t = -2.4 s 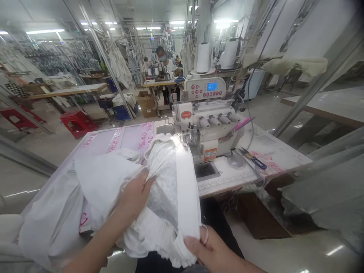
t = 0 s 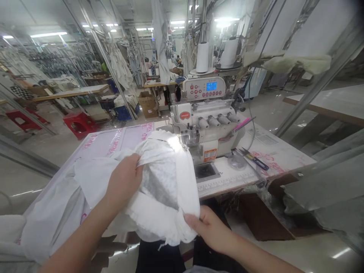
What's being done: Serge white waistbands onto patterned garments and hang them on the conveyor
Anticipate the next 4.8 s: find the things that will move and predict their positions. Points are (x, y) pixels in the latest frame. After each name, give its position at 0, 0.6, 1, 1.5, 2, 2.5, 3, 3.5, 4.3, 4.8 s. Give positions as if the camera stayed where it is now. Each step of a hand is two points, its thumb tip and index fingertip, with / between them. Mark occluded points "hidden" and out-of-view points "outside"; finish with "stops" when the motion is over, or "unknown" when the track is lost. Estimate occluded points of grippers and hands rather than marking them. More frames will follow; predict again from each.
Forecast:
pale patterned garment with white waistband: (145, 190) (138, 175) (139, 194) (141, 197) (146, 194) (148, 174) (143, 169) (135, 175) (143, 193) (142, 200)
left hand: (140, 165)/(139, 168) (179, 176)/(179, 176) (190, 268)/outside (190, 257)/(180, 270) (145, 177)/(147, 178) (143, 155)/(146, 150) unknown
right hand: (186, 217)/(188, 232) (181, 172)/(186, 179) (187, 200)/(189, 201) (185, 226)/(189, 239) (184, 224)/(190, 242) (183, 186)/(192, 200) (193, 138)/(191, 151) (182, 183)/(190, 198) (187, 232)/(187, 243) (209, 230)/(201, 247)

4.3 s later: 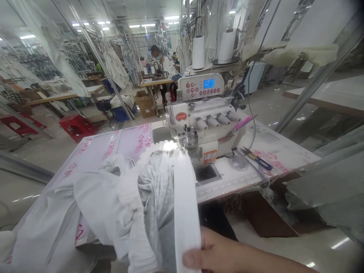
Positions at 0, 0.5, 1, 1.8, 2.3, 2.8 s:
pale patterned garment with white waistband: (139, 205) (138, 215) (128, 195) (131, 193) (129, 196) (128, 199)
right hand: (188, 250)/(189, 259) (213, 250)/(204, 266) (181, 226)/(180, 234) (188, 173)/(192, 185) unknown

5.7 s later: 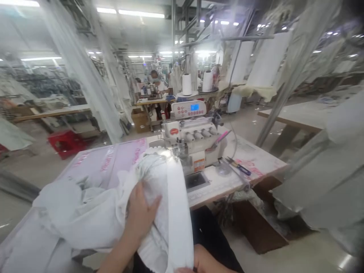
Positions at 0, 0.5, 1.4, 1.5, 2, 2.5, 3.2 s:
pale patterned garment with white waistband: (125, 209) (136, 216) (122, 200) (123, 214) (126, 218) (139, 211) (116, 192)
left hand: (153, 197)/(143, 185) (135, 190)/(130, 200) (171, 228)/(168, 239) (176, 260)/(176, 267) (166, 232)/(170, 233) (142, 193)/(146, 196) (155, 174)/(150, 161)
right hand: outside (181, 264)/(190, 272) (171, 199)/(174, 207) (171, 219)/(174, 232) (171, 243)/(176, 258) (175, 236)/(182, 255) (171, 175)/(177, 187)

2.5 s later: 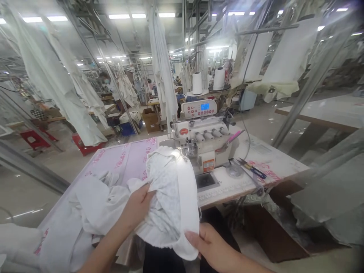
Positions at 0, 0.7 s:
pale patterned garment with white waistband: (154, 205) (133, 185)
left hand: (156, 188)/(160, 191) (168, 171)/(164, 158)
right hand: (187, 232)/(193, 251) (183, 173)/(188, 185)

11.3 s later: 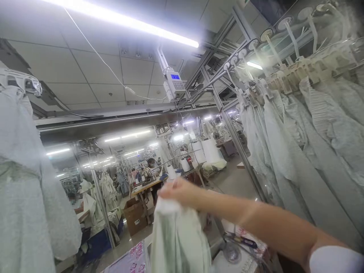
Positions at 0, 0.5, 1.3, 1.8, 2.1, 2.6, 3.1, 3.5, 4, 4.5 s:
pale patterned garment with white waistband: (177, 239) (123, 267) outside outside outside outside outside outside outside outside
right hand: (158, 195)/(165, 205) outside outside outside outside outside outside outside outside outside

